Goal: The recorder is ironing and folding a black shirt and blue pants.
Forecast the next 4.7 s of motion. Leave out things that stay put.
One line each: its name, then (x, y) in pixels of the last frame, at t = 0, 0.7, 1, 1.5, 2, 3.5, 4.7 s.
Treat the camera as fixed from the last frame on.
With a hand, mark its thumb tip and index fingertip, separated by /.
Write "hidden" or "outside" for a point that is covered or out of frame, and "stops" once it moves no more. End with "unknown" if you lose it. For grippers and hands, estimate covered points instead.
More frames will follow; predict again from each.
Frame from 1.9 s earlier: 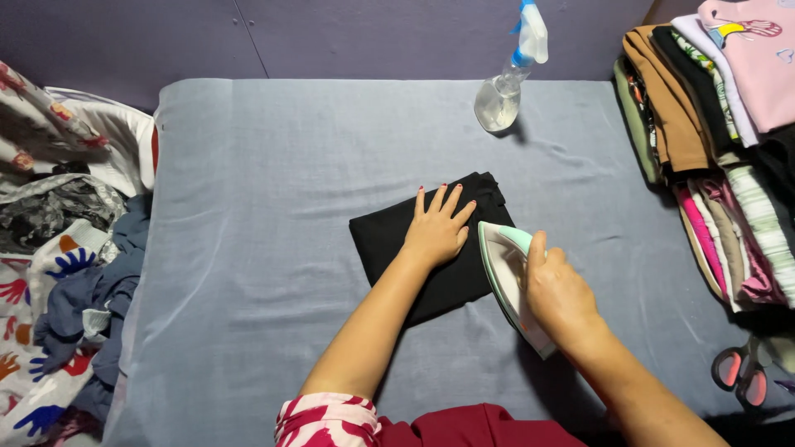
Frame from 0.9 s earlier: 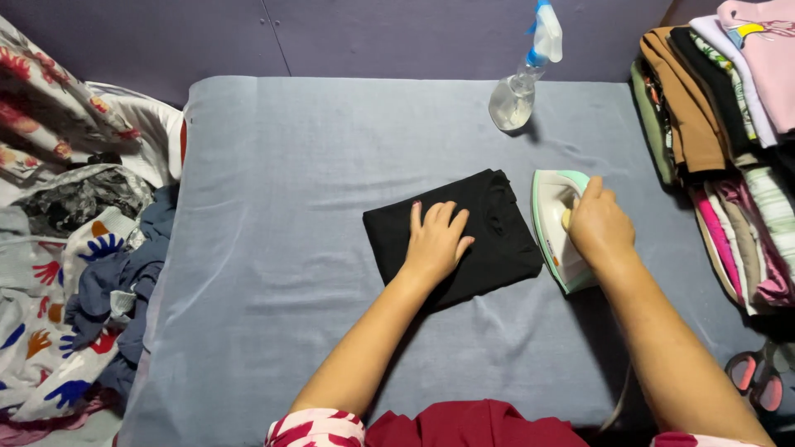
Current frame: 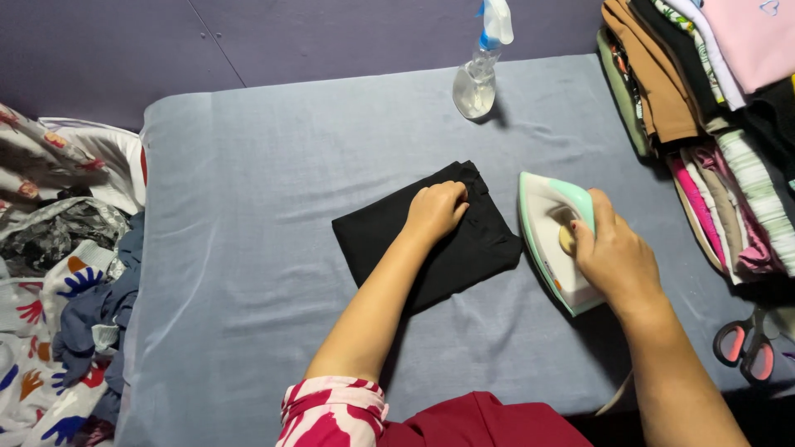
white and mint green iron: (559, 242) (535, 289) (511, 265) (487, 230) (520, 253) (530, 289) (548, 281)
left hand: (466, 205)/(460, 200) (461, 195)/(456, 194) (452, 256)/(427, 225) (450, 262)/(420, 225) (471, 237)/(458, 208) (463, 217)/(463, 199) (472, 220)/(473, 219)
right hand: (575, 225)/(592, 194) (546, 270)/(558, 230) (523, 249)/(535, 212) (497, 213)/(510, 174) (530, 231)/(548, 193) (541, 273)/(555, 240) (562, 265)/(579, 233)

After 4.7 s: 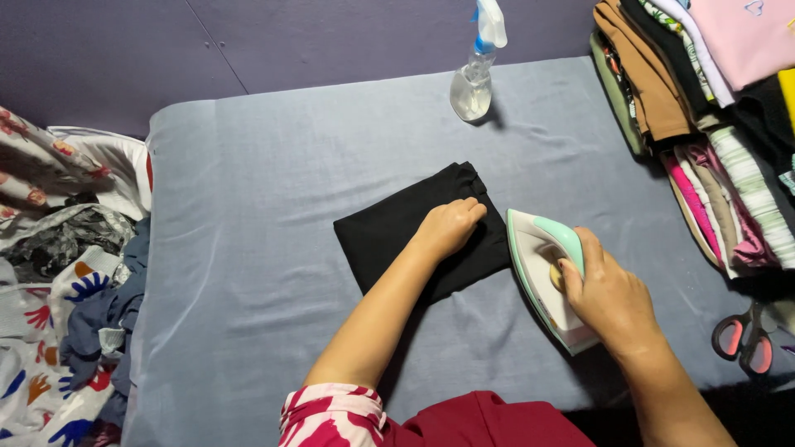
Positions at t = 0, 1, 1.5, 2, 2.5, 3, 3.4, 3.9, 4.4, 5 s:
white and mint green iron: (550, 278) (481, 243) (448, 217) (476, 230) (365, 262) (444, 244) (533, 210) (584, 66) (578, 91) (558, 90)
left hand: (474, 220)/(475, 219) (433, 232)/(424, 206) (408, 248)/(376, 219) (318, 245)/(295, 231) (273, 261)/(244, 250) (397, 264)/(361, 232) (398, 268)/(363, 233) (208, 361)/(140, 384) (355, 262)/(323, 250) (371, 250)/(356, 262)
right hand: (564, 262)/(580, 230) (484, 226)/(499, 186) (453, 193)/(461, 161) (468, 203)/(480, 185) (358, 242)/(348, 206) (447, 232)/(456, 195) (539, 186)/(560, 161) (599, 74)/(622, 59) (578, 125)/(615, 113) (478, 206)/(492, 199)

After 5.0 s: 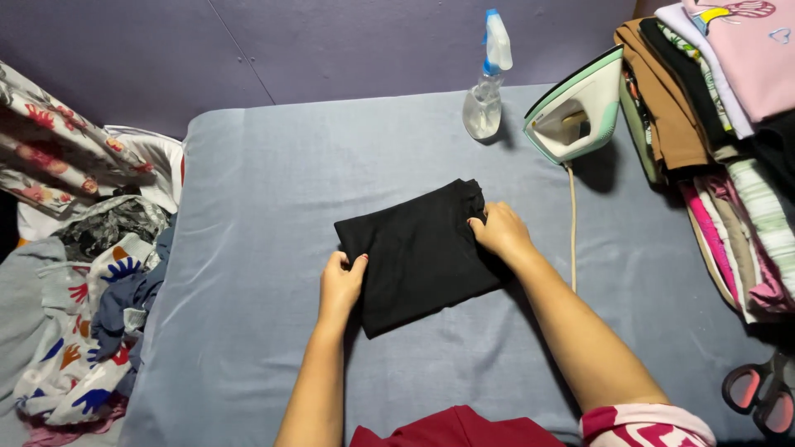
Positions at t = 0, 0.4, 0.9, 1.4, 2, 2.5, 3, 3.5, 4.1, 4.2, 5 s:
folded black shirt: (424, 257) (522, 249) outside outside hidden hidden hidden hidden hidden hidden hidden
blue shorts with cartoon print: (121, 305) (121, 305) (121, 305) (121, 305) (121, 305) (121, 305) (121, 305) (111, 326) (46, 336) outside (312, 204)
crumpled plain blue garment: (134, 348) (134, 348) (134, 348) (134, 348) (134, 348) (134, 348) (134, 348) (144, 330) (99, 380) (63, 383) (285, 367)
left hand: (364, 258)/(350, 269) (439, 229)/(424, 240) outside (749, 201)/(740, 206) (284, 300)/(250, 285) (156, 399)/(134, 413) (157, 391)/(142, 410) (164, 336)/(132, 337) (23, 367)/(20, 376) outside (267, 323)/(267, 295)
right hand: (471, 221)/(487, 215) (601, 198)/(619, 188) outside outside (770, 138)/outside (368, 348)/(358, 306) (328, 369)/(315, 329) (336, 365)/(324, 327) (328, 363)/(316, 327) (326, 362)/(315, 326) (407, 286)/(396, 276)

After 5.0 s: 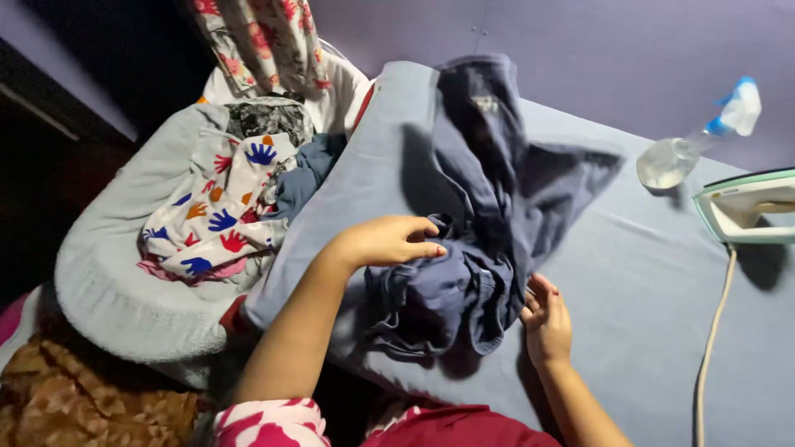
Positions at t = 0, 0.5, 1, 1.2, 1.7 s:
blue shorts with cartoon print: (509, 174) (562, 253) (557, 240) (546, 208) (427, 147)
crumpled plain blue garment: (429, 298) (444, 286) (431, 274) (416, 274) (429, 272)
left hand: (438, 253)/(432, 231) (420, 279)/(408, 251) (418, 248)/(379, 208) (461, 325)/(440, 257) (481, 322)/(488, 297)
right hand: (537, 290)/(525, 277) (652, 307)/(650, 300) (571, 302)/(598, 270) (553, 234)/(556, 209) (479, 249)/(470, 235)

